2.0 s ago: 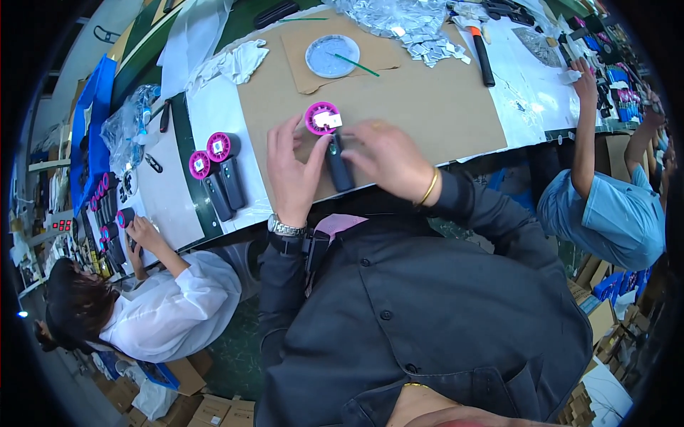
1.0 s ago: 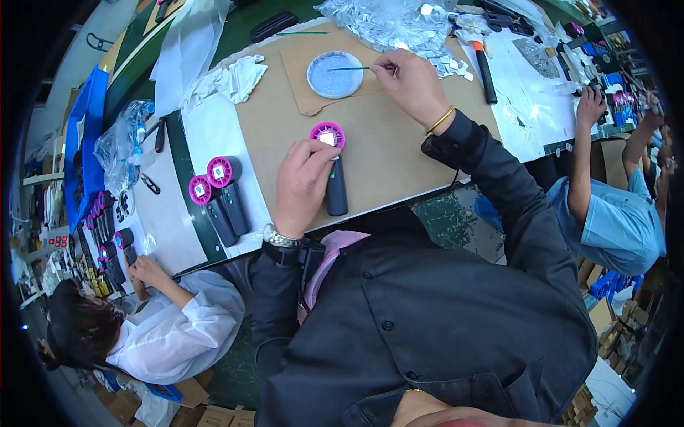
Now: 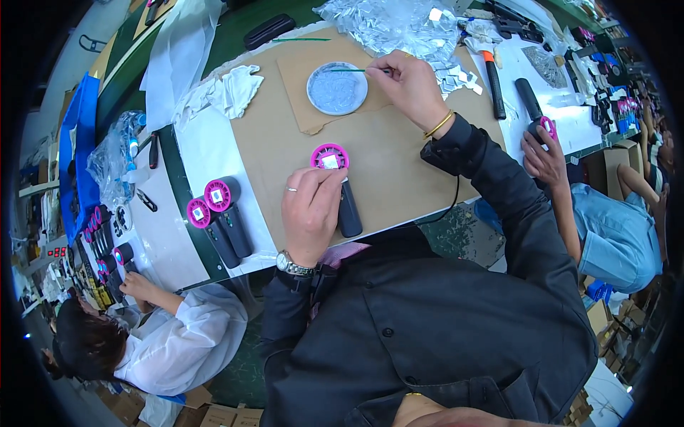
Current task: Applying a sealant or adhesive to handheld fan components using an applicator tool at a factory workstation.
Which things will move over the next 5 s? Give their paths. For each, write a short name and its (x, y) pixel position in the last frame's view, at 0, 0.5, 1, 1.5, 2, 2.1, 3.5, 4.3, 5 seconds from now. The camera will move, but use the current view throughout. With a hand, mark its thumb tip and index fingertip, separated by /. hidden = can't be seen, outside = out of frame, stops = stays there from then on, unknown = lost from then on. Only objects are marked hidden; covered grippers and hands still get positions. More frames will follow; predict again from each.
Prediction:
green applicator stick: (353, 70) (354, 72) (351, 75) (376, 69) (378, 61) (378, 63) (359, 175) (370, 185) (361, 107)
left hand: (337, 185)/(342, 170) (338, 181)/(342, 168) (339, 179)/(342, 166) (334, 186)/(341, 169) (332, 191)/(339, 171) (333, 190)/(338, 172) (332, 186)/(331, 179) (332, 181)/(325, 180) (329, 190)/(321, 190)
right hand: (370, 73)/(375, 66) (368, 72)/(372, 69) (372, 73)/(371, 75) (404, 73)/(400, 76) (419, 70)/(411, 70) (422, 73)/(413, 74) (407, 190)/(385, 180) (413, 194)/(398, 189) (376, 114)/(374, 104)

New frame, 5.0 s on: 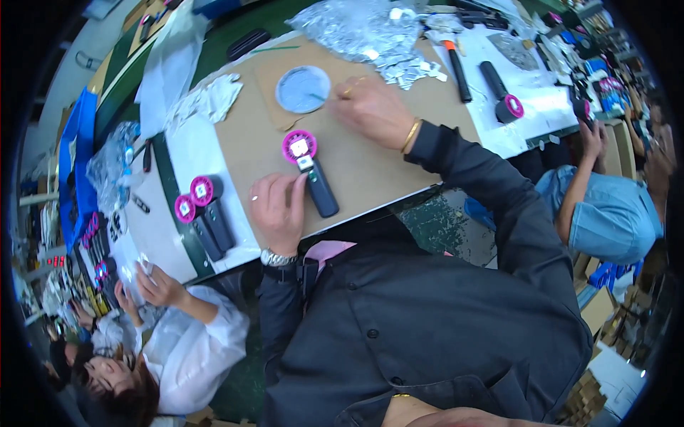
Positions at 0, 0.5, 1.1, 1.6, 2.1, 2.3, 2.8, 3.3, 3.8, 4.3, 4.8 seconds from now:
small square metal plate: hidden hidden (382, 95) (301, 144) (302, 146) (301, 146) (299, 148) (297, 147) hidden hidden hidden
left hand: (302, 180)/(293, 179) (286, 182)/(280, 181) (298, 178)/(274, 160) (306, 171)/(274, 136) (307, 167)/(276, 130) stops
right hand: (340, 106)/(338, 97) (451, 70)/(450, 67) (395, 94)/(395, 86) (299, 137)/(300, 127) (300, 142)/(304, 135) (301, 143)/(302, 135) (303, 144)/(307, 132) (309, 158)/(307, 142) (306, 150)/(302, 137) (310, 149)/(305, 137) (313, 160)/(299, 148)

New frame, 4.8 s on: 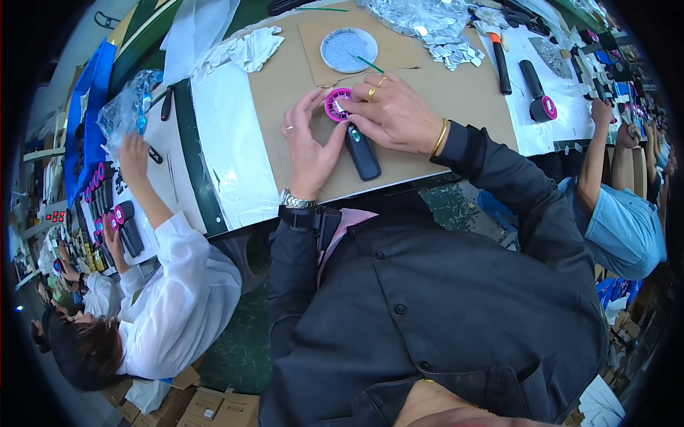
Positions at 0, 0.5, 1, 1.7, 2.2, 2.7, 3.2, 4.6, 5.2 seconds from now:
green applicator stick: (371, 64) (371, 64) (383, 42) (369, 49) (370, 51) (381, 49) (376, 56) (382, 90) (367, 114)
left hand: (346, 126)/(319, 90) (351, 125)/(327, 90) (334, 113)/(319, 90) (315, 80)/(317, 76) (320, 73)/(319, 68) (314, 76)/(310, 68) (321, 75)/(311, 64) (325, 127)/(309, 104) (346, 126)/(326, 93)
right hand: (356, 120)/(343, 106) (382, 82)/(383, 68) (392, 50)/(397, 48) (375, 55)/(380, 56) (370, 58)/(375, 58) (387, 53)/(391, 55) (381, 57)/(387, 61) (403, 89)/(399, 87) (406, 132)/(388, 119)

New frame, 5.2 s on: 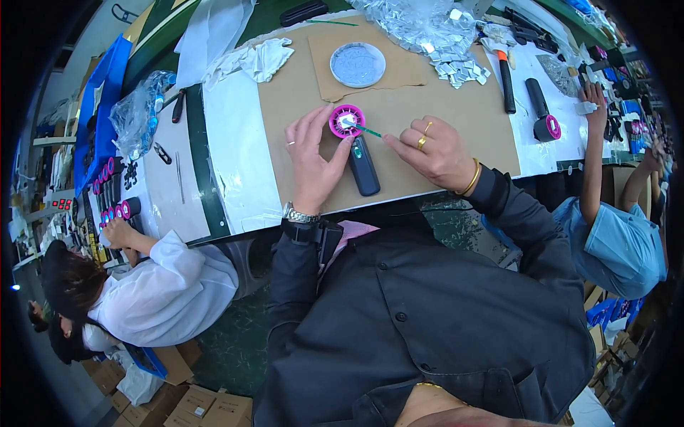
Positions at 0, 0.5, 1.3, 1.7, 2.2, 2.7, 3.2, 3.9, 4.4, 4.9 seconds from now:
black handheld fan with pink head: (356, 149) (356, 149) (346, 147) (233, 166) (221, 173) stops
green applicator stick: (369, 131) (373, 136) (381, 77) (388, 79) stops
black handheld fan with pink head: (542, 111) (542, 111) (542, 111) (547, 112) (472, 90) (330, 157) (339, 158) stops
left hand: (349, 141)/(331, 108) (350, 141)/(333, 108) (367, 159)/(312, 120) (250, 169)/(196, 158) (248, 158)/(212, 148) (341, 173)/(304, 143) (355, 178)/(308, 139) (346, 175)/(298, 136) (320, 157)/(303, 126) (340, 142)/(341, 119)
right hand: (407, 150)/(390, 136) (413, 158)/(393, 142) (410, 93)/(409, 84) (539, 111)/(560, 112) (481, 109)/(485, 83) (356, 147)/(329, 135) (395, 171)/(383, 153) (397, 174)/(387, 161) (391, 173)/(381, 160) (408, 117)/(404, 97)

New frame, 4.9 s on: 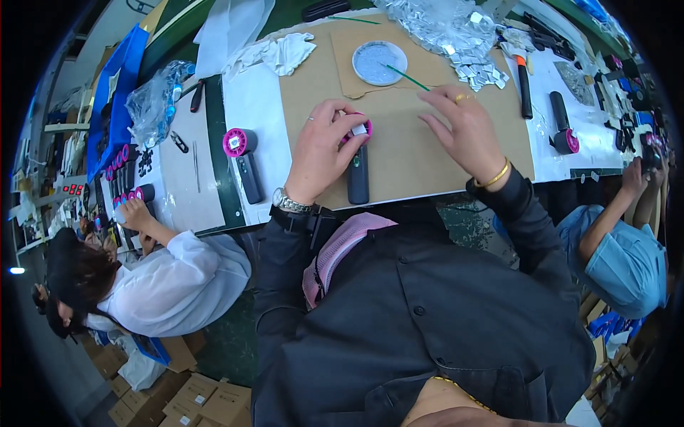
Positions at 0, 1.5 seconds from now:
green applicator stick: (408, 78) (398, 50)
right hand: (428, 117)/(425, 96) (413, 54)/(417, 50)

